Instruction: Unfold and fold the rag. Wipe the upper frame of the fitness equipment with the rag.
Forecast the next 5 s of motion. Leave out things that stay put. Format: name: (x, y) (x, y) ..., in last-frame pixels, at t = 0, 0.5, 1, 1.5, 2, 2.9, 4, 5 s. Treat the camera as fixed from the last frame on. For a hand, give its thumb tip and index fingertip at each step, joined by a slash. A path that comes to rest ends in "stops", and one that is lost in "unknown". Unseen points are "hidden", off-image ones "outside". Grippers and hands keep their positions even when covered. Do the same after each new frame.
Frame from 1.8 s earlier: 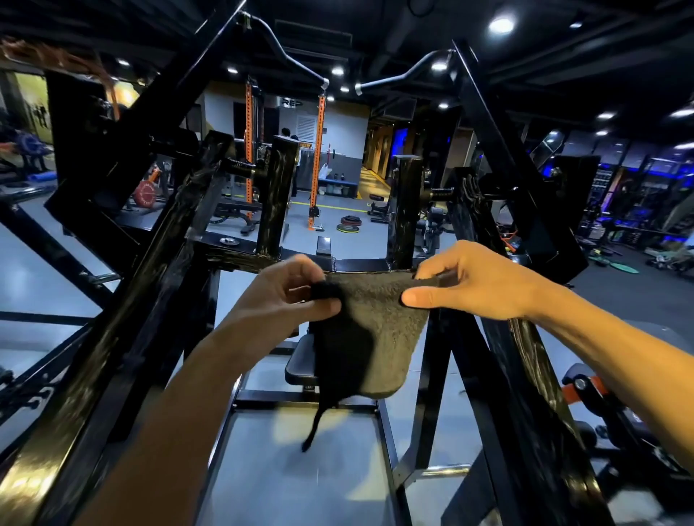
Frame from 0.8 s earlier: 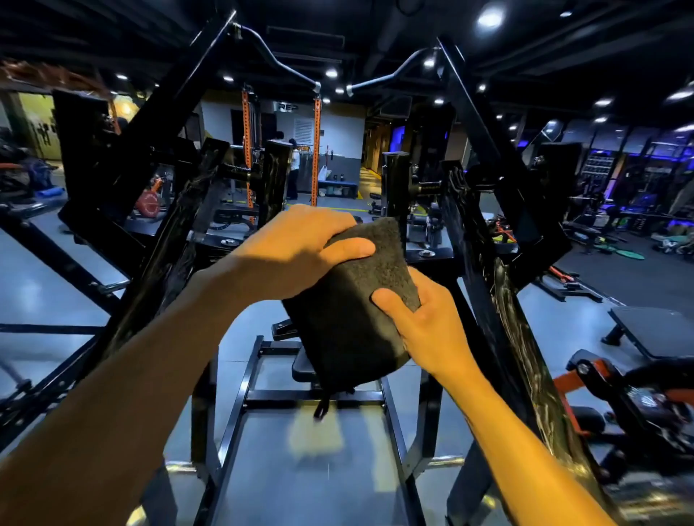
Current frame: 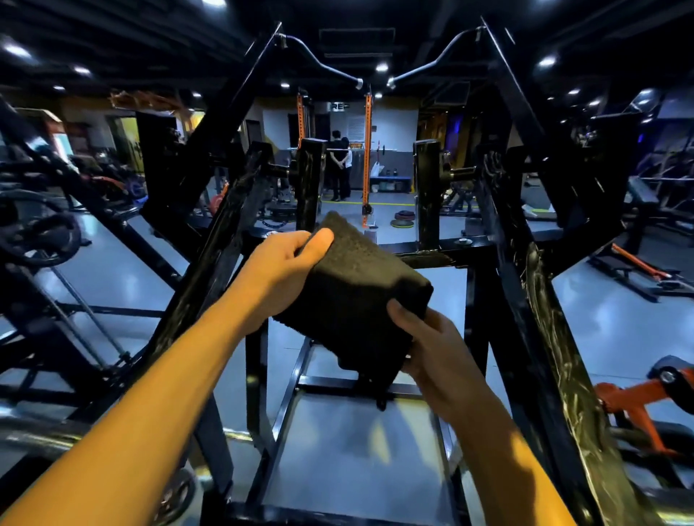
dark gray rag: (356, 302) (354, 325) (358, 328) (261, 314) (202, 255) (238, 221) (272, 210) (256, 189)
left hand: (337, 227)/(305, 271) (318, 301)/(329, 303) (294, 323)/(306, 295) (217, 253)/(231, 269) (173, 208)/(190, 213) (238, 170)/(228, 178) (264, 164)/(262, 171) (243, 135)/(246, 142)
right hand: (390, 304)/(380, 299) (391, 344)/(373, 320) (412, 354)/(396, 307) (317, 276)/(298, 264) (165, 254)/(198, 250) (218, 234)/(241, 180) (258, 213)/(257, 212) (241, 176)/(250, 175)

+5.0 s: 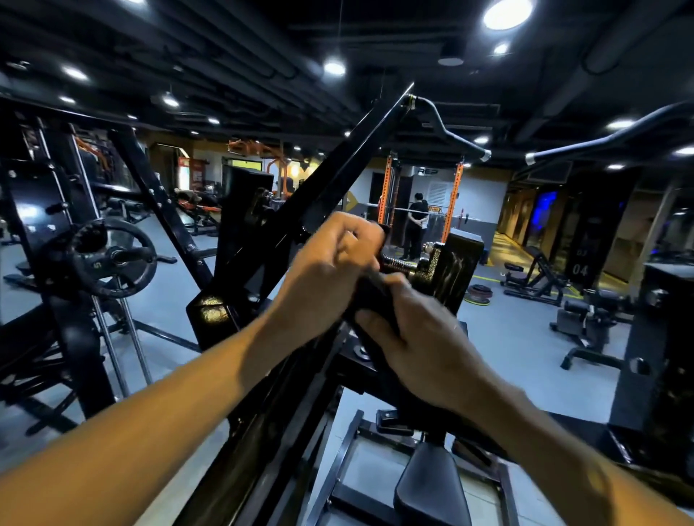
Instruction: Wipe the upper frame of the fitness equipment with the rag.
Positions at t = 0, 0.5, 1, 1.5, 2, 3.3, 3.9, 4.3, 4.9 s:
dark gray rag: (380, 331) (397, 205) (395, 219) (390, 233) (389, 222) (388, 224) (384, 221) (379, 226) (378, 230)
left hand: (378, 232)/(378, 241) (319, 249)/(327, 236) (321, 263)/(327, 224) (321, 265)/(327, 224) (317, 254)/(327, 222) (313, 256)/(324, 227) (313, 261)/(322, 231) stops
right hand: (360, 308)/(371, 296) (371, 190)/(393, 180) (368, 203)/(389, 199) (363, 217)/(381, 207) (366, 207)/(384, 197) (368, 187)/(389, 198) (351, 185)/(386, 201) (346, 194)/(376, 208) (341, 202)/(373, 209)

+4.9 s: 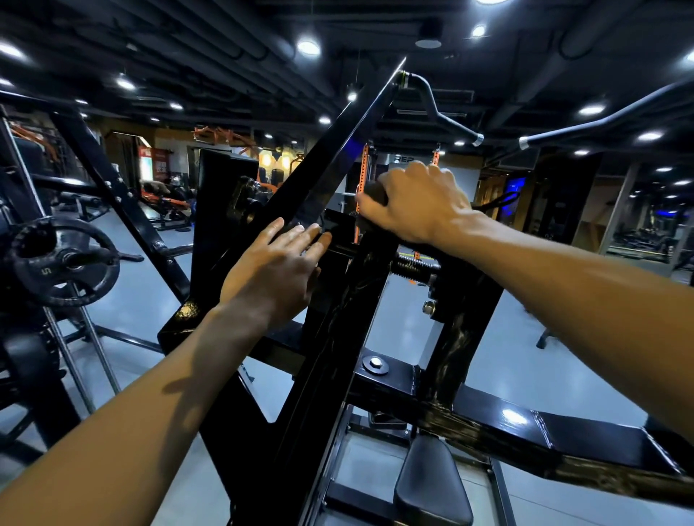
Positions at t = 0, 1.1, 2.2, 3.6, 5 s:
dark gray rag: (396, 226) (393, 224) (393, 244) (376, 276) (382, 285)
left hand: (315, 266)/(321, 231) (314, 265)/(321, 235) (315, 259)/(324, 236) (312, 270)/(319, 259) (311, 265)/(318, 259)
right hand: (352, 192)/(388, 200) (353, 194)/(391, 211) (355, 198)/(384, 219) (334, 232)/(379, 252) (341, 234)/(384, 262)

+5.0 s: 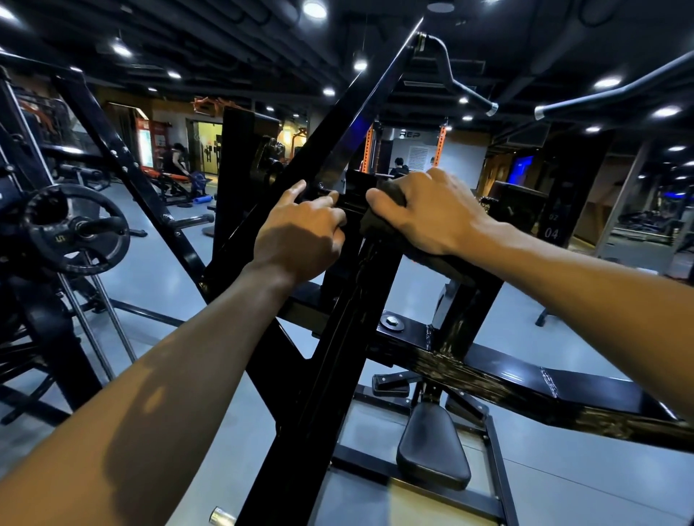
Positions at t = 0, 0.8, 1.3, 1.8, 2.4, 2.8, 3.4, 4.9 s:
dark gray rag: (407, 239) (417, 206) (414, 209) (411, 206) (411, 217) (396, 268) (392, 278) (395, 259)
left hand: (335, 222)/(340, 218) (336, 222)/(341, 221) (335, 219)/(341, 218) (336, 219)/(341, 219) (337, 220)/(343, 222) (340, 218)/(344, 221) (342, 220)/(345, 222) (298, 250)/(312, 239)
right hand: (369, 188)/(408, 217) (387, 146)/(416, 176) (376, 161)/(412, 188) (376, 154)/(412, 182) (375, 163)/(410, 194) (346, 218)/(385, 239) (339, 225)/(370, 242) (354, 198)/(375, 215)

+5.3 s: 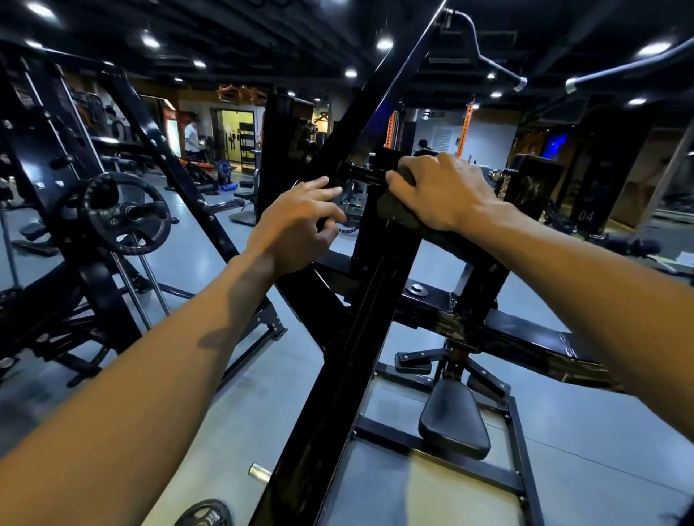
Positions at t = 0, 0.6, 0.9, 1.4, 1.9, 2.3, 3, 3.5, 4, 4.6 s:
dark gray rag: (421, 224) (420, 223) (408, 271) (403, 278) (407, 281) (416, 249) (409, 280) (409, 274) (411, 269) (404, 299)
right hand: (388, 166)/(406, 186) (389, 166)/(405, 185) (363, 220)/(387, 230) (356, 231)/(384, 243) (367, 224)/(390, 236) (380, 190)/(399, 211) (367, 219)/(388, 234) (369, 213)/(388, 227) (374, 204)/(394, 220) (365, 230)/(384, 249)

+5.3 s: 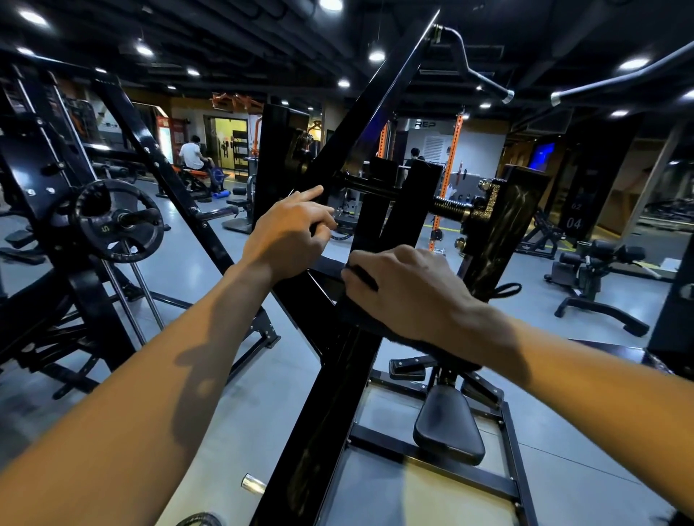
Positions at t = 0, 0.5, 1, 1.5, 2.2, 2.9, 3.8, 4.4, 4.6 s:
dark gray rag: (390, 329) (391, 342) (387, 347) (390, 350) (408, 327) (387, 363) (397, 358) (399, 317) (397, 323)
left hand: (320, 223)/(333, 230) (331, 233)/(335, 233) (329, 236)/(332, 243) (326, 235)/(330, 244) (318, 243)/(323, 254) (324, 258)/(322, 273) (314, 265)/(317, 276) stops
right hand: (348, 263)/(367, 281) (341, 279)/(355, 294) (341, 277)/(363, 293) (347, 278)/(369, 295) (358, 258)/(380, 275) (343, 294)/(362, 310) (353, 280)/(373, 302) (366, 252)/(386, 267) (363, 252)/(385, 266)

